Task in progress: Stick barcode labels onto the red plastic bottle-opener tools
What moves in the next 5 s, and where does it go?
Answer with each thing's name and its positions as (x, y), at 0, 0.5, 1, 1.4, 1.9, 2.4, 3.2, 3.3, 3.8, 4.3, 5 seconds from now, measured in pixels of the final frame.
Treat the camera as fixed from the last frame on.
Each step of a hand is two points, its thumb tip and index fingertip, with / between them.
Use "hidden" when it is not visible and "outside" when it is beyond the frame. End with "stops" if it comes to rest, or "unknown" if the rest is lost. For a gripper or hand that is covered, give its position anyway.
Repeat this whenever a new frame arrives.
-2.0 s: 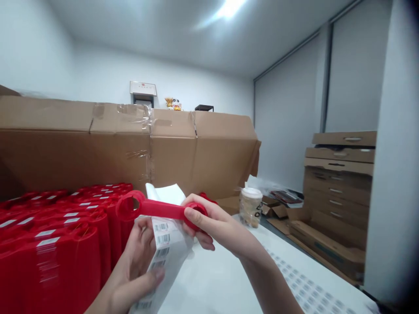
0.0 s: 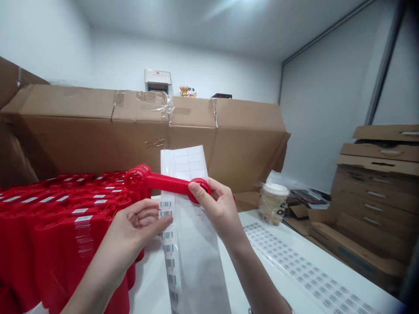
bunch of red plastic bottle openers: (169, 183) (176, 177) (196, 165) (207, 162) (224, 156) (240, 153) (181, 184) (179, 185) (179, 186) (182, 183) (181, 182)
white barcode label sheet: (191, 234) (198, 231) (208, 232) (216, 230) (222, 224) (235, 223) (201, 233) (198, 230) (198, 240) (202, 222) (207, 240)
small barcode label: hidden hidden hidden hidden hidden hidden hidden hidden (177, 207) (176, 207) (189, 222)
small barcode label: hidden hidden hidden hidden hidden hidden hidden hidden (178, 215) (177, 218) (172, 284)
small barcode label: hidden hidden hidden hidden hidden hidden hidden hidden (179, 224) (178, 233) (169, 306)
left hand: (175, 214)/(166, 208) (196, 236)/(195, 227) unknown
right hand: (187, 181)/(197, 201) (201, 174)/(205, 192) (218, 166)/(216, 181) (230, 162)/(227, 177) (247, 159)/(242, 174) (265, 157)/(259, 172) (193, 183)/(206, 197) (191, 186)/(203, 197) (188, 189)/(202, 198) (188, 186)/(203, 196) (201, 179)/(204, 191)

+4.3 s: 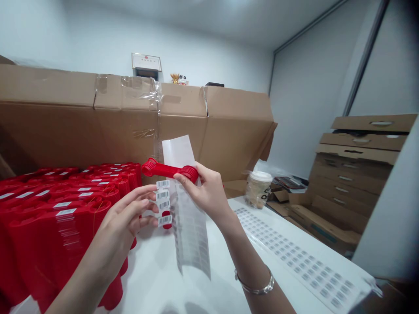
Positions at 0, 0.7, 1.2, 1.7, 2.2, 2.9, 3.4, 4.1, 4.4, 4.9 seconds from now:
bunch of red plastic bottle openers: (169, 171) (168, 170) (168, 171) (168, 170) (169, 169) (171, 169) (171, 169) (169, 170) (161, 174) (152, 190)
white barcode label sheet: (189, 208) (192, 224) (192, 224) (193, 224) (194, 223) (195, 223) (195, 223) (195, 223) (187, 226) (172, 231)
small barcode label: (162, 185) (161, 186) (159, 191) (156, 195) (152, 193) (154, 193) (155, 199) (159, 203) (149, 201) (140, 194)
small barcode label: (163, 195) (174, 208) (170, 215) (169, 217) (167, 216) (162, 214) (163, 222) (173, 220) (145, 248) (133, 245)
small barcode label: (164, 206) (155, 266) (154, 267) (153, 267) (150, 268) (160, 271) (161, 290) (156, 298) (139, 274) (124, 270)
small barcode label: (165, 220) (151, 285) (150, 286) (148, 287) (146, 288) hidden hidden hidden (126, 289) (115, 281)
left hand: (152, 194)/(157, 186) (159, 208)/(150, 191) (162, 205)/(149, 194) (164, 211)/(146, 194) (157, 207)/(143, 194) (152, 207)/(145, 197) (158, 214)/(143, 204) (160, 210)/(148, 205) (144, 196)/(140, 204) (136, 195)/(131, 205)
right hand: (175, 174)/(190, 183) (187, 166)/(191, 178) (187, 166)/(192, 178) (187, 166)/(192, 178) (189, 164)/(194, 177) (189, 164)/(194, 176) (190, 164)/(197, 177) (189, 164)/(196, 178) (180, 168)/(187, 185) (166, 182)/(169, 199)

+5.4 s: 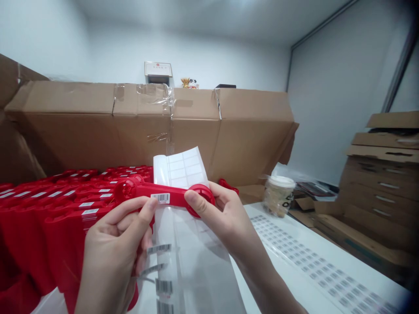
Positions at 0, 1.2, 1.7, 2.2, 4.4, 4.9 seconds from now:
bunch of red plastic bottle openers: (171, 196) (170, 186) (170, 186) (168, 188) (174, 204) (191, 202)
small barcode label: (160, 199) (167, 187) (167, 187) (166, 189) (180, 206) (223, 240)
small barcode label: (159, 249) hidden (132, 195) (58, 176) hidden hidden
small barcode label: (145, 279) hidden (73, 155) outside hidden hidden
right hand: (185, 189)/(188, 208) (185, 178)/(189, 193) (184, 179)/(189, 195) (183, 180)/(188, 196) (203, 198)/(192, 200) (211, 200)/(200, 201)

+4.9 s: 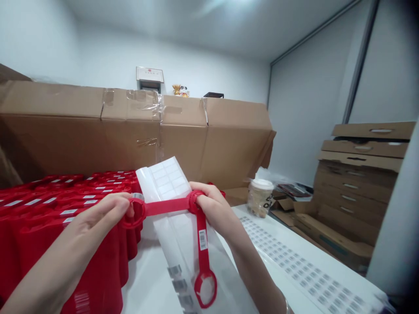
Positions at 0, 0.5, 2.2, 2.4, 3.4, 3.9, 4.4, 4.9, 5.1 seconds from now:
bunch of red plastic bottle openers: (175, 205) (175, 203) (173, 206) (166, 216) (180, 205) (185, 201) (174, 206) (172, 216) (171, 216)
white barcode label sheet: (182, 237) (184, 238) (175, 234) (168, 235) (180, 234) (185, 235) (173, 237) (166, 238) (166, 238)
small barcode label: (203, 239) (197, 239) (191, 245) (186, 259) (202, 233) (215, 229) hidden hidden hidden
small barcode label: hidden (147, 219) (160, 207) (153, 217) (172, 207) (207, 233) (192, 240) (188, 257) (187, 257)
small barcode label: hidden (134, 266) (99, 207) hidden hidden hidden (144, 213) (152, 220) (152, 219)
small barcode label: hidden (129, 290) hidden hidden hidden hidden (117, 300) (126, 292) (127, 292)
right hand: (194, 202)/(184, 204) (195, 199)/(195, 207) (192, 203)/(191, 210) (188, 210)/(189, 218) (191, 195)/(180, 193) (197, 196)/(187, 194) (190, 198)/(183, 203) (186, 208)/(184, 217) (186, 207)/(182, 216)

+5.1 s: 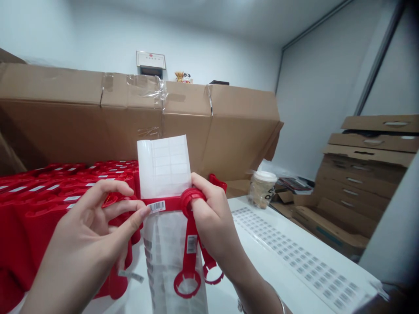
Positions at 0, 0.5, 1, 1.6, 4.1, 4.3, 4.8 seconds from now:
bunch of red plastic bottle openers: (175, 204) (176, 205) (176, 204) (176, 207) (187, 193) (181, 203) (180, 207)
small barcode label: (192, 244) (192, 245) (191, 246) (188, 249) (196, 221) (192, 236) (188, 242)
small barcode label: (156, 207) (157, 207) (158, 206) (159, 206) (188, 218) (183, 231) (179, 237)
small barcode label: (132, 276) (133, 273) (136, 270) (142, 259) hidden (153, 208) (154, 205)
left hand: (156, 211)/(133, 195) (159, 209)/(136, 193) (160, 205)/(137, 195) (161, 199)/(141, 194) unknown
right hand: (190, 196)/(187, 205) (189, 196)/(187, 204) (188, 195)/(181, 203) (187, 198)/(184, 207) (195, 184)/(193, 187) (189, 191)/(184, 197) (188, 196)/(180, 203)

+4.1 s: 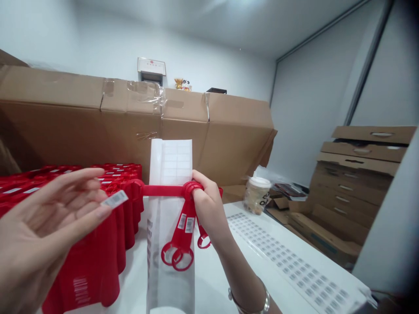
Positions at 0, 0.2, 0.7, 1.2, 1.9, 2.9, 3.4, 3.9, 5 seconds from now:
bunch of red plastic bottle openers: (182, 197) (176, 207) (175, 211) (174, 211) (173, 211) (174, 205) (183, 201) (194, 187) (183, 192)
white barcode label sheet: (170, 225) (165, 230) (163, 231) (162, 231) (161, 229) (161, 227) (168, 224) (179, 219) (174, 219)
small barcode label: (190, 225) (185, 239) (181, 246) (181, 248) (180, 251) (178, 237) (195, 228) hidden hidden
small barcode label: (182, 222) (177, 235) (172, 241) (173, 243) (171, 246) (170, 233) (188, 228) hidden hidden
small barcode label: hidden (148, 211) (149, 209) (150, 208) (150, 208) (150, 200) (167, 204) (206, 216) (194, 223)
right hand: (190, 189)/(187, 191) (184, 195)/(179, 201) (182, 200)/(175, 207) (183, 202)/(174, 208) (181, 204)/(176, 210) (180, 196)/(178, 201) (190, 192)/(182, 189) (202, 187)/(195, 181) (195, 187)/(193, 190)

